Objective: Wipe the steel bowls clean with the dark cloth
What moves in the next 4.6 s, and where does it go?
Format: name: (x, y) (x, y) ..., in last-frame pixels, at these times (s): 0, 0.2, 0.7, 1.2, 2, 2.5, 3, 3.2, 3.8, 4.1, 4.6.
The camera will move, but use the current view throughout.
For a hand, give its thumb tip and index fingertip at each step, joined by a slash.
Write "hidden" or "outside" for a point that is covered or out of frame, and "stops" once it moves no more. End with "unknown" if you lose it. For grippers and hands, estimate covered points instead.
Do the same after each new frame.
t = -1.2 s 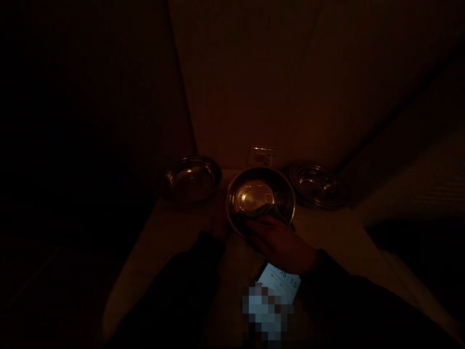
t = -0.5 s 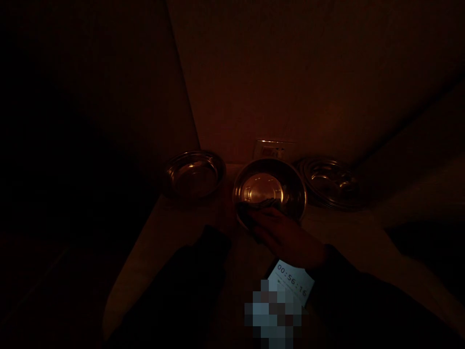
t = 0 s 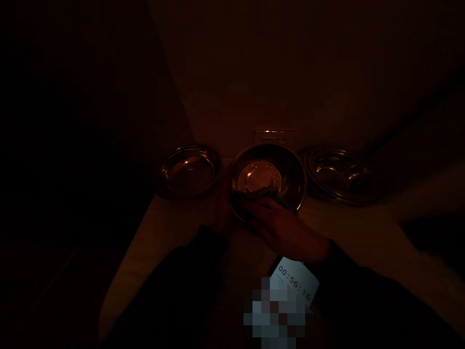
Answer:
dark cloth: (252, 199) (255, 199) (264, 199) (268, 198) (250, 197) (260, 204) (247, 193) (248, 198) (263, 203) (264, 202) (269, 200)
right hand: (251, 222)/(239, 204) (252, 224)/(241, 207) (259, 227)/(248, 213) (261, 228)/(254, 214) (236, 223)/(228, 202) (253, 231)/(246, 217) (233, 219)/(228, 202) (242, 226)/(236, 210) (257, 231)/(251, 220) stops

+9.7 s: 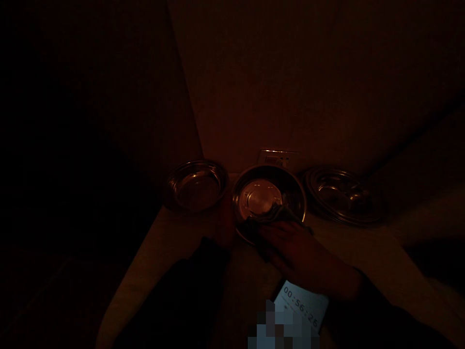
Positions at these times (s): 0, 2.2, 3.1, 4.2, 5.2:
dark cloth: (270, 218) (257, 222) (256, 223) (261, 221) (253, 217)
right hand: (265, 250)/(253, 232) (251, 249)/(246, 230) (251, 249)/(246, 229) (250, 246)/(245, 225) (249, 235)/(244, 221)

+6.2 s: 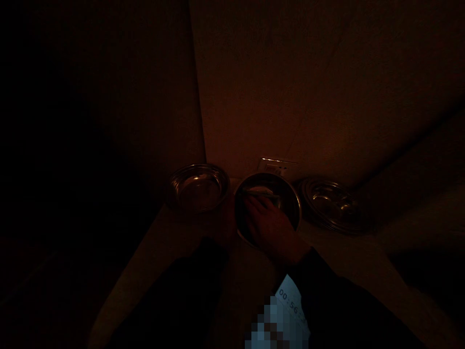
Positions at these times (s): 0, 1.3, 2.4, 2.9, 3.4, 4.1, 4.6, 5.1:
dark cloth: (257, 200) (257, 197) (253, 221) (254, 220) (265, 217) (265, 203) (261, 210) (261, 220)
right hand: (247, 215)/(243, 199) (250, 213)/(242, 200) (255, 239)/(242, 230) (256, 242)/(243, 231) (265, 234)/(253, 220) (264, 223)/(251, 209) (263, 228)/(250, 216) (266, 237)/(250, 225)

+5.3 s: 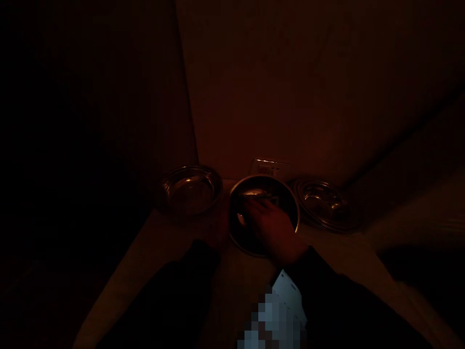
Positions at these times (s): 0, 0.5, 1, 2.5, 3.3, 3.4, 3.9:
dark cloth: (254, 201) (253, 210) (252, 217) (269, 222) (247, 217) (244, 210) (250, 220)
right hand: (251, 217)/(241, 204) (254, 228)/(242, 214) (254, 234)/(240, 222) (271, 232)/(265, 232) (247, 231)/(234, 220) (252, 219)/(240, 207) (257, 235)/(242, 223)

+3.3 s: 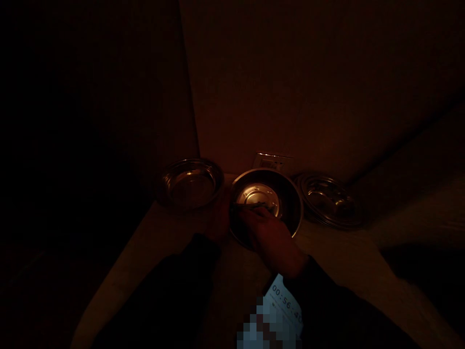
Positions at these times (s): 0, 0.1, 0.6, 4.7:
dark cloth: (248, 212) (245, 205) (251, 215) (245, 227)
right hand: (248, 226)/(235, 215) (253, 214)/(242, 201) (258, 230)/(243, 217) (239, 241)/(233, 232)

